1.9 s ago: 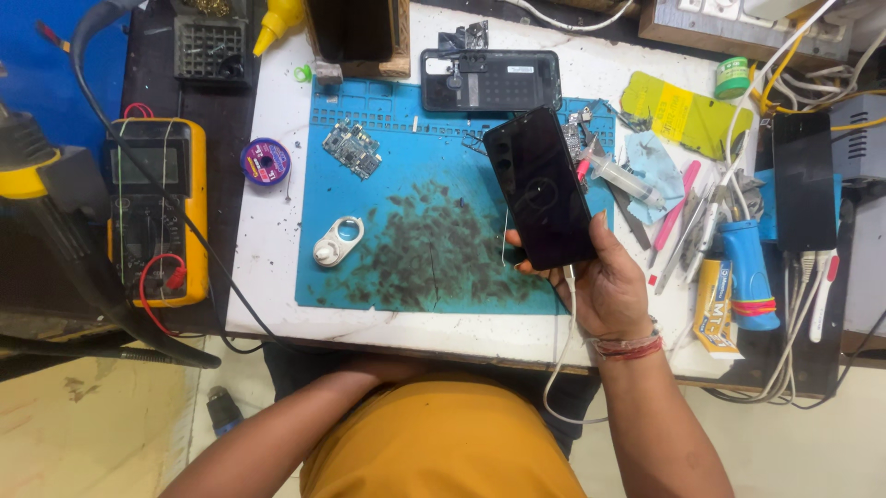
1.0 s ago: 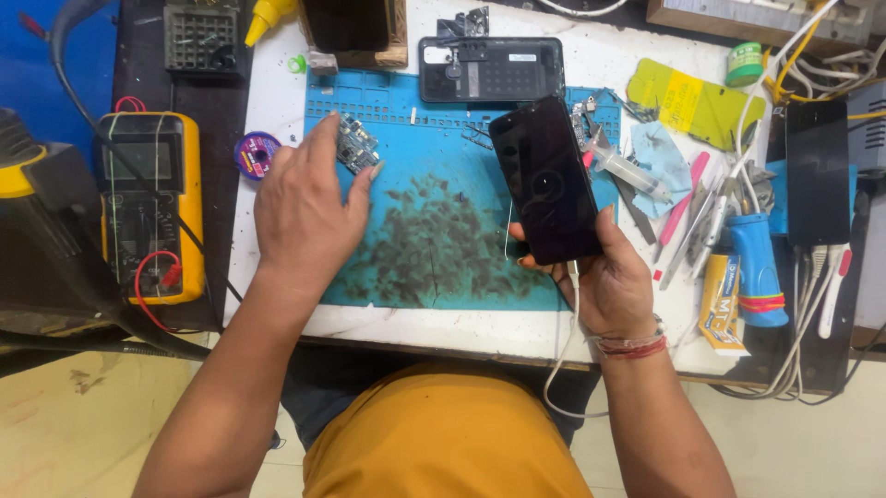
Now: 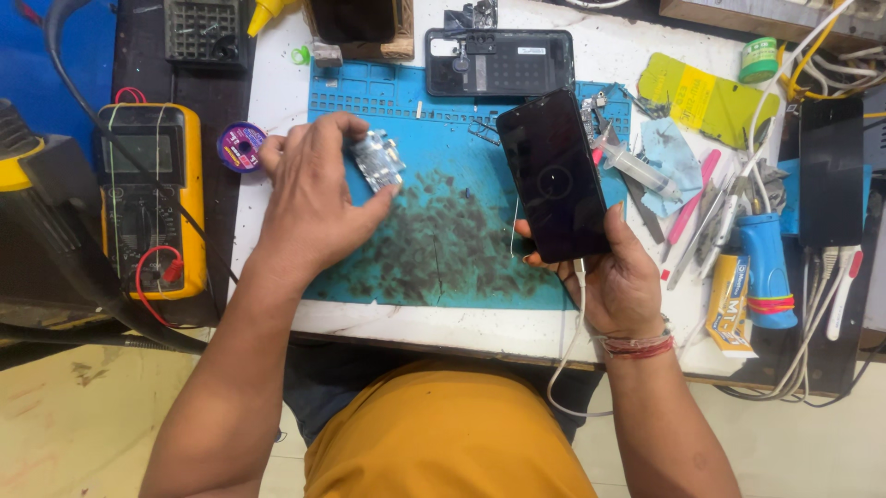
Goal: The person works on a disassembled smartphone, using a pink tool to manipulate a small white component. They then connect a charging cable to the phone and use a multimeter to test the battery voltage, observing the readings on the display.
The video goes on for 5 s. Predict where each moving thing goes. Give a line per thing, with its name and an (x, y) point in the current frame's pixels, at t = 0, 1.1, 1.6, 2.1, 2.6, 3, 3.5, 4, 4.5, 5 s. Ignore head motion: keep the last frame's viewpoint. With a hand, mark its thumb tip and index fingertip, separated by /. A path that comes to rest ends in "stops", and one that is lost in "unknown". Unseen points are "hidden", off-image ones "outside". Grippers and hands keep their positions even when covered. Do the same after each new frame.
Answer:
black smartphone with open back: (554, 177) (552, 169) (551, 171) (549, 173) (550, 171) (550, 170) (552, 172) (744, 173) (735, 188) (716, 188)
phone circuit board: (377, 160) (440, 218) (440, 220) (440, 222) (439, 218) (439, 222) stops
white charging cable: (566, 357) (548, 308) (547, 305) (545, 305) (546, 304) (546, 312) (549, 324) (644, 336) (642, 341) (627, 325)
left hand: (394, 194)/(360, 127) (437, 264)/(445, 247) (435, 264)/(447, 246) (436, 266)/(446, 245) (428, 258)/(414, 230) (431, 257)/(422, 228) (430, 259)/(420, 232) (431, 265)/(420, 238) stops
right hand: (621, 203)/(554, 187) (620, 198)/(556, 184) (622, 197)/(556, 185) (620, 197)/(556, 187) (621, 198)/(556, 185) (619, 198)/(557, 184) (626, 196)/(561, 179) (814, 194)/(745, 185) (772, 210)/(753, 202) (735, 223)/(721, 212)

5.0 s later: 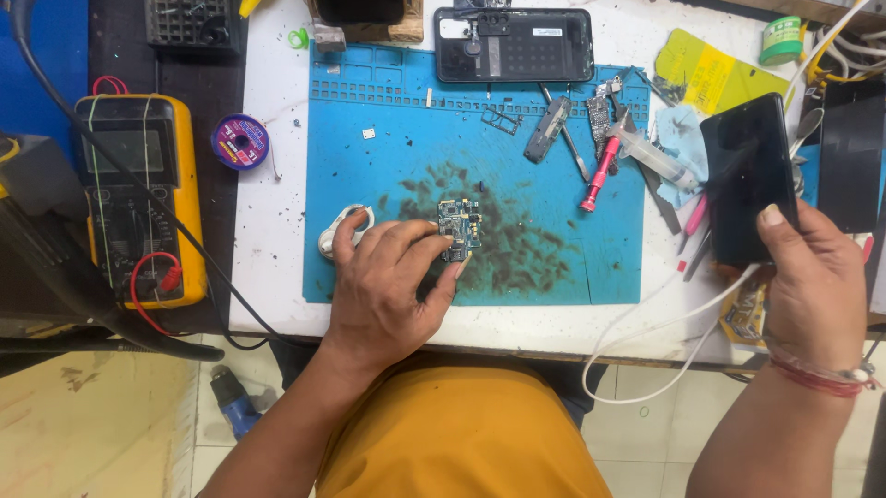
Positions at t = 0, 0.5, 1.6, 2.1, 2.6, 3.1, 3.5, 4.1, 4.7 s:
black smartphone with open back: (750, 180) (769, 175) (527, 264) (527, 262) (528, 259) (529, 259) (529, 260) (529, 259) (521, 259)
phone circuit board: (460, 228) (468, 237) (414, 160) stops
white charging cable: (662, 326) (653, 325) (575, 383) stops
pink-red precision screwdriver: (602, 169) (602, 169) (602, 169) (602, 196) (693, 186) (699, 214) (683, 224) (638, 218) (564, 225)
dark flat metal file: (662, 202) (662, 202) (662, 202) (648, 216) (635, 230) (675, 132) (688, 137) (668, 208) (668, 208)
clear plastic syringe: (658, 159) (658, 159) (658, 159) (646, 155) (635, 151) (640, 150) (655, 127) (655, 155) (655, 155)
left hand: (456, 270)/(445, 244) (469, 274)/(461, 210) (490, 303)/(489, 217) (493, 299)/(480, 212) (493, 294)/(480, 210) (495, 294)/(484, 211) (495, 295)/(483, 211) (497, 296)/(481, 210) (486, 274)/(479, 251)
right hand: (770, 217)/(754, 204) (795, 208)/(792, 169) (600, 248)/(584, 216) (629, 184)/(608, 165) (645, 171)/(653, 173) (660, 171)/(671, 157) (657, 175)/(645, 164) (599, 215)/(612, 199) (543, 242)/(604, 193)

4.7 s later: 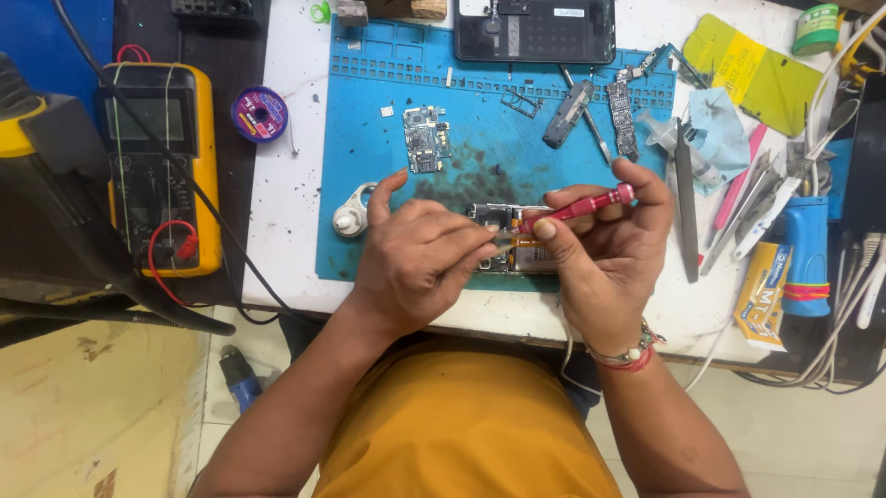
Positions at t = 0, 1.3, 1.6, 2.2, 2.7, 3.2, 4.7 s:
pink-red precision screwdriver: (574, 209) (518, 204) (520, 204) (527, 188) (531, 182) (525, 193) (524, 190)
left hand: (493, 256)/(486, 233) (497, 278)/(475, 178) (496, 277)/(475, 180) stops
right hand: (552, 225)/(617, 177) (522, 205)/(527, 179) (528, 201)/(529, 180) (530, 191)/(531, 161) (537, 195)/(539, 160) (539, 192)/(535, 163) (530, 196)/(529, 162)

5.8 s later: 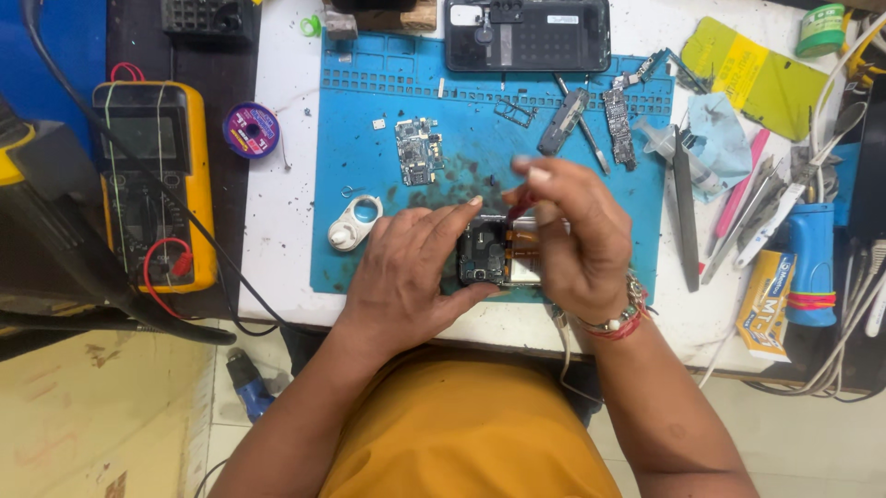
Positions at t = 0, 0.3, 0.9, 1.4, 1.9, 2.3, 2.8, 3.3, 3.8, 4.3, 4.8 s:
black smartphone with open back: (518, 253) (518, 257) (530, 270) (530, 270) (530, 270) (530, 270) (530, 270) (530, 270) (530, 270) (530, 270) (500, 264)
phone circuit board: (419, 151) (419, 151) (419, 151) (419, 151) (419, 151) (419, 151) (419, 151) (419, 153) (417, 152) (417, 118) (413, 132)
pink-red precision screwdriver: (522, 205) (536, 190) (573, 239) (568, 243) (604, 252) (589, 247) (549, 237) (543, 234) (523, 252) (513, 239) (515, 244)
left hand: (493, 294)/(475, 199) (496, 297)/(476, 203) (465, 267)/(447, 222) (364, 361)/(351, 266) (424, 297)/(400, 205) (517, 280)/(511, 246) (428, 204)/(415, 192) (439, 210)/(426, 201) (443, 205)/(427, 200) (435, 204)/(416, 164) (497, 300)/(483, 203)
right hand: (526, 209)/(529, 172) (535, 204)/(548, 163) (587, 245)/(626, 222) (579, 248)/(624, 229) (611, 252)/(667, 235) (600, 253)/(653, 228) (556, 246)/(592, 223) (549, 243)/(583, 220) (510, 255)/(538, 246) (518, 247)/(524, 221) (526, 245)/(530, 221)

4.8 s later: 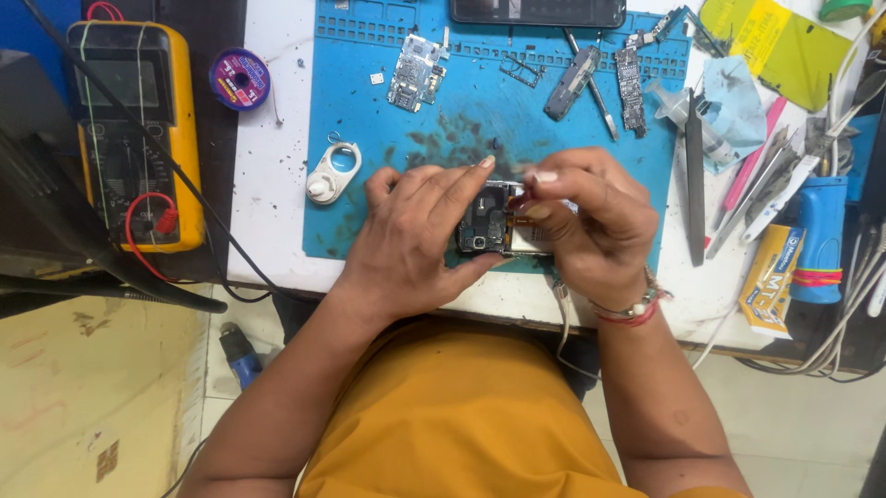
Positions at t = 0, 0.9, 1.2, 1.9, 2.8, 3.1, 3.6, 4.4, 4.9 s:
black smartphone with open back: (504, 220) (504, 220) (511, 220) (499, 220) (529, 216) (528, 217) (527, 217) (519, 212) (519, 212)
pink-red precision screwdriver: (521, 201) (518, 199) (522, 191) (523, 184) (550, 243) (546, 249) (518, 258) (513, 254) (509, 249)
left hand: (498, 265)/(487, 160) (498, 272)/(482, 161) (497, 273)/(482, 161) (496, 270)/(481, 161) (475, 223)/(476, 212) (474, 223)/(474, 214) (473, 222)/(473, 213) (459, 201)/(456, 192) (450, 246)/(455, 164)
right hand: (531, 203)/(537, 174) (522, 204)/(531, 175) (531, 197)/(537, 170) (527, 195)/(540, 161) (567, 253)/(601, 226) (560, 258)/(588, 238) (524, 273)/(542, 264) (512, 267)/(519, 256) (519, 256)/(525, 238)

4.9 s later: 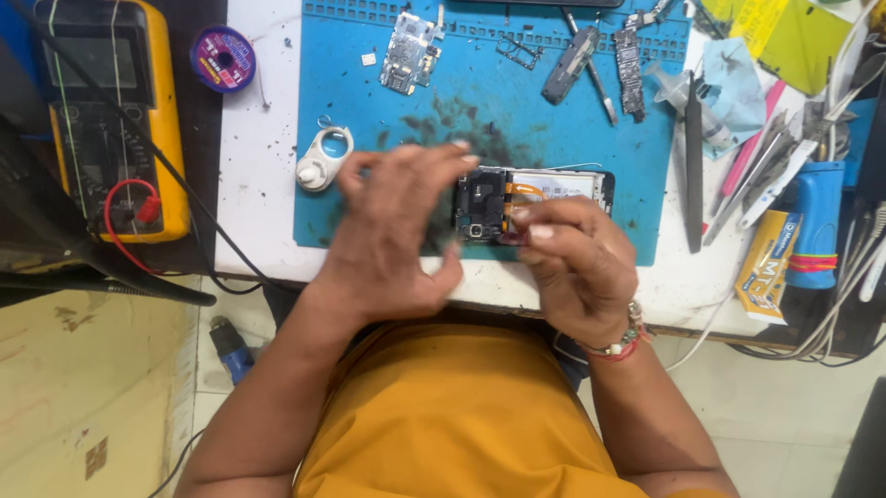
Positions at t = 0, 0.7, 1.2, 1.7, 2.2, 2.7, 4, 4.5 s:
black smartphone with open back: (526, 198) (531, 197) (526, 203) (524, 202) (526, 205) (492, 203) (481, 216) (487, 212)
pink-red precision screwdriver: (515, 238) (527, 237) (533, 230) (537, 221) (551, 169) (503, 171) (475, 169) (478, 175)
left hand: (452, 234)/(459, 148) (498, 252)/(490, 146) (498, 250)/(490, 152) (499, 253)/(491, 154) (458, 193)/(458, 155) (495, 251)/(472, 133) (495, 248)/(475, 143) (499, 246)/(476, 141)
right hand: (525, 245)/(533, 227) (528, 249)/(537, 227) (539, 236)/(548, 218) (542, 230)/(562, 202) (559, 179)/(604, 147) (505, 183)/(527, 155) (484, 187)/(487, 150) (482, 182)/(488, 147)

